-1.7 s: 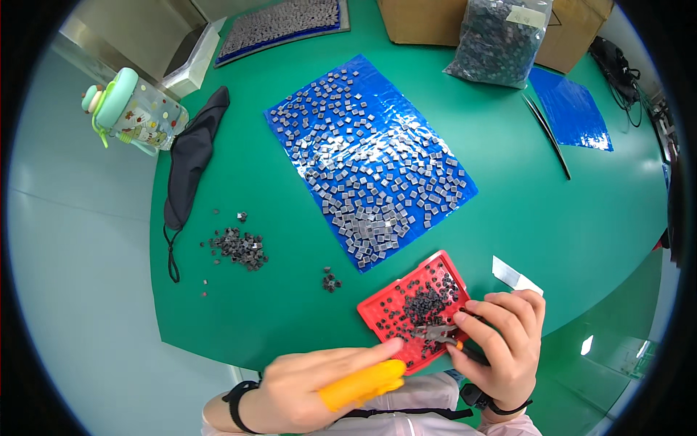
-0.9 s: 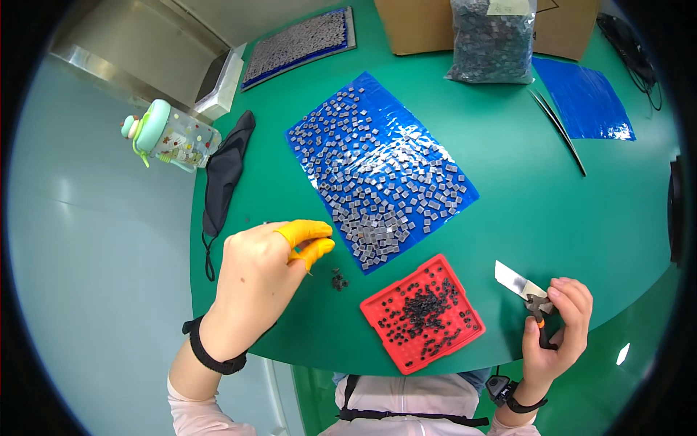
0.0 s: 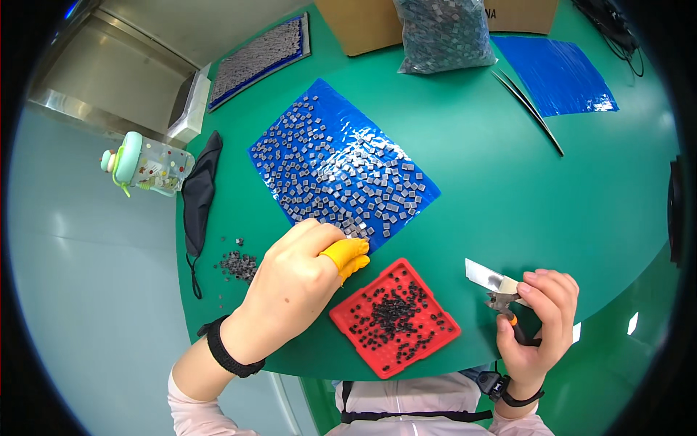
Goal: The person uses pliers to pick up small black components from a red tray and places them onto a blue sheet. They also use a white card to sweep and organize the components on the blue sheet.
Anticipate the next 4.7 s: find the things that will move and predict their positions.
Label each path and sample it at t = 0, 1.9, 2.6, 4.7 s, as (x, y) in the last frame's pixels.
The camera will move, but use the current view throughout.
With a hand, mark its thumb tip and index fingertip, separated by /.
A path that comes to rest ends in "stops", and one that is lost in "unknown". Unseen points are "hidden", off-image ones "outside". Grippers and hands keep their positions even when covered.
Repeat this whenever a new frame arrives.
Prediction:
small pliers with black and orange handles: (514, 311) hidden (509, 304) (524, 291)
left hand: (351, 266)/(358, 246) (322, 282)/(336, 261) (327, 295)/(348, 265) (281, 313)/(286, 296)

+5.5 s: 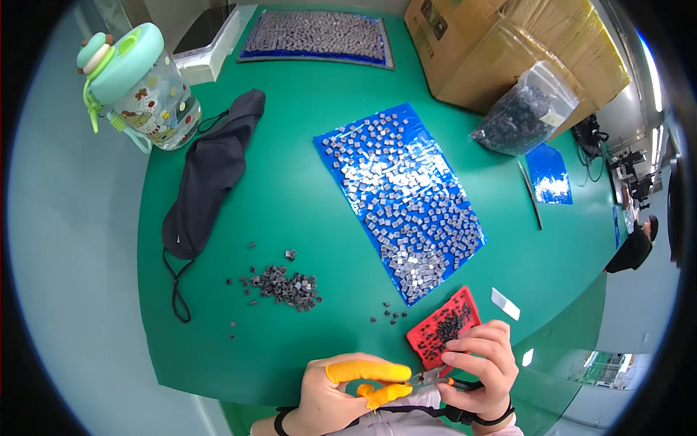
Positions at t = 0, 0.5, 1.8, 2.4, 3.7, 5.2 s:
small pliers with black and orange handles: (448, 377) (436, 365) (473, 360) (478, 361) stops
small black square component: (406, 384) (398, 380) hidden hidden (443, 385) (437, 387)
left hand: (396, 389)/(393, 372) (380, 389)/(372, 355) (431, 380)/(434, 370) (429, 378)/(429, 361) (424, 391)/(425, 379) (430, 389)/(419, 375)
right hand: (433, 381)/(447, 359) (422, 379)/(433, 354) (444, 386)/(461, 354) (447, 387)/(468, 353) (448, 393)/(465, 357) (452, 390)/(469, 356)

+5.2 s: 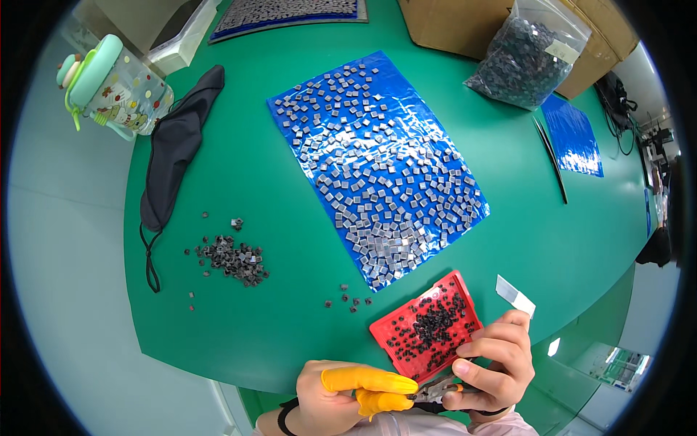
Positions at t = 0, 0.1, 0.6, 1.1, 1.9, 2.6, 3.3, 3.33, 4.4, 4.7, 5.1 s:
small pliers with black and orange handles: (454, 385) (455, 385) (454, 386) (469, 348) (546, 254) stops
white card-like blade with taped end: (515, 296) (515, 296) (515, 296) (515, 296) (515, 296) (521, 284) (462, 398) (460, 397) stops
small black square component: (411, 397) (411, 398) (414, 399) (388, 397) (393, 400) (397, 406) (404, 400) (404, 400) (407, 404) (407, 401) (409, 397)
left hand: (400, 397)/(393, 378) (400, 398)/(393, 379) (393, 395)/(391, 382) (382, 391)/(386, 381) (381, 386)/(381, 384) (388, 392)/(384, 390) (392, 391)/(388, 383) (392, 391)/(389, 383) (389, 391)/(389, 387) (394, 392)/(389, 385) (398, 390)/(393, 382)
right hand: (426, 405)/(452, 366) (425, 404)/(452, 366) (424, 403)/(452, 365) (457, 358)/(475, 330) (532, 278)/(556, 243) (523, 300)/(527, 277) (450, 383)/(444, 393) (449, 383)/(443, 394) (446, 384)/(440, 390) (448, 383)/(441, 389) (454, 382)/(443, 393)

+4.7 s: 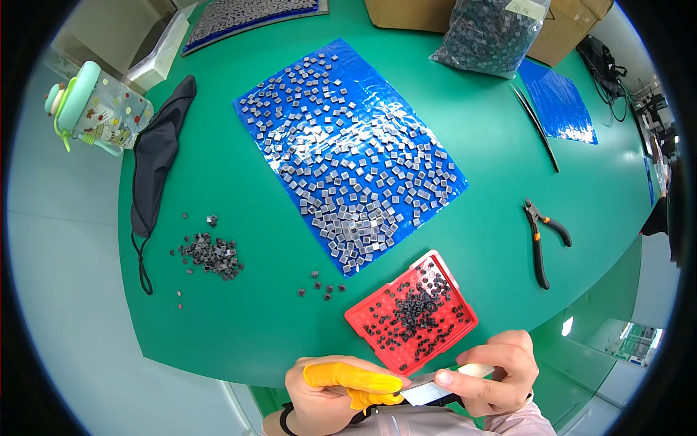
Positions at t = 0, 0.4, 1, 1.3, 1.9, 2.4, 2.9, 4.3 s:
white card-like blade with taped end: (444, 385) (446, 385) (524, 267) (524, 259) (514, 259) (511, 264) stops
small black square component: (396, 393) (398, 389) (346, 352) (320, 330) (273, 284) (272, 286) hidden (411, 398)
left hand: (382, 384)/(376, 376) (386, 382)/(381, 373) (386, 388)/(382, 378) (244, 346)/(248, 335) (220, 344)/(221, 327) (260, 295)/(262, 277) (363, 414)/(358, 394) (393, 405)/(386, 374)
right hand: (440, 373)/(429, 380) (448, 372)/(433, 384) (531, 286)/(530, 255) (531, 279)/(529, 251) (523, 275)/(520, 249) (520, 280)/(518, 253) (492, 344)/(503, 322) (404, 406)/(407, 394)

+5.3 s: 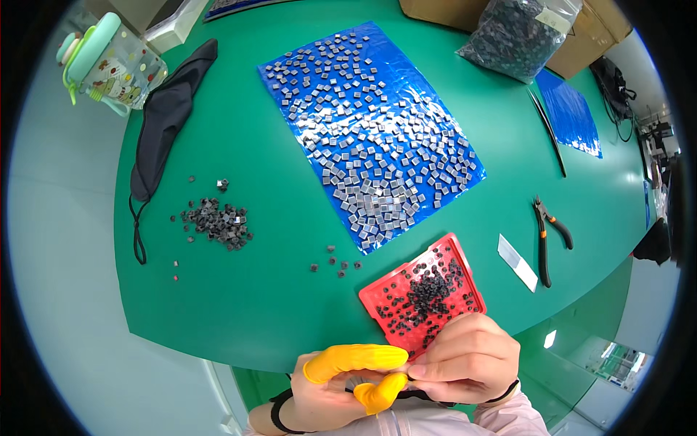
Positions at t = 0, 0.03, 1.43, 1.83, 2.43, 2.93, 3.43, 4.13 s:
small pliers with black and orange handles: (547, 227) (547, 227) (547, 227) (547, 227) (547, 227) (547, 227) (562, 245) (458, 355)
small black square component: (409, 376) (411, 376) (426, 208) (431, 209) hidden hidden hidden hidden
small black square component: hidden hidden hidden hidden hidden (359, 347) (383, 372) (410, 365)
left hand: (399, 380)/(393, 353) (399, 380)/(394, 352) (333, 304)/(332, 288) (336, 313)/(328, 295) (325, 316)/(324, 303) (349, 347)/(343, 327) (374, 374)/(346, 314) (397, 372)/(344, 296)
right hand: (405, 381)/(412, 371) (405, 382)/(413, 371) (450, 226)/(440, 205) (452, 225)/(440, 204) (491, 243)/(488, 225) (542, 272)/(569, 238) (552, 264)/(565, 235) (437, 371)/(457, 333)

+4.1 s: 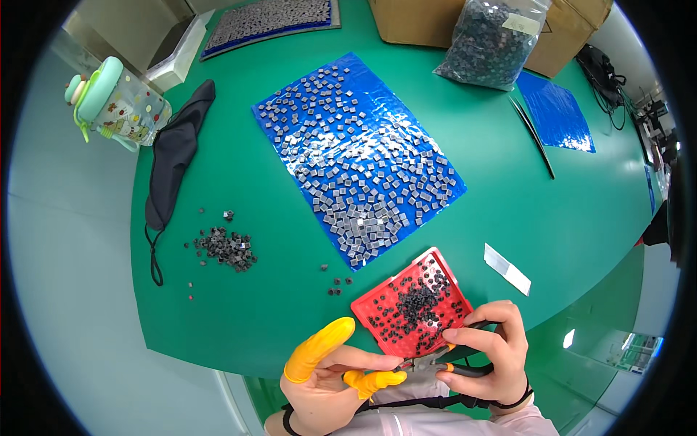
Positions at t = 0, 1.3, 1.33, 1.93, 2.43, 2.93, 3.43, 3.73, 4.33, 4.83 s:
small pliers with black and orange handles: (448, 359) (449, 367) (449, 367) (455, 366) (452, 367) (447, 375) (451, 372) (451, 371) (456, 327) (548, 240)
small black square component: (401, 368) (410, 380) (409, 381) hidden hidden (395, 391) (399, 382) (401, 384) (382, 377) (396, 373)
left hand: (392, 376)/(337, 307) (392, 383)/(398, 364) (393, 383)/(399, 365) (405, 380)/(410, 356) (392, 384)/(401, 365) (395, 388)/(398, 376) (387, 377)/(383, 357) (387, 376)/(384, 365) (377, 366)/(380, 356) (371, 360)/(372, 345)
right hand: (433, 376)/(447, 338) (435, 374)/(444, 344) (436, 375)/(444, 345) (439, 375)/(447, 347) (432, 384)/(447, 349) (426, 391)/(436, 357) (425, 385)/(443, 353) (424, 385)/(440, 350) (450, 343)/(462, 309) (539, 257)/(557, 231)

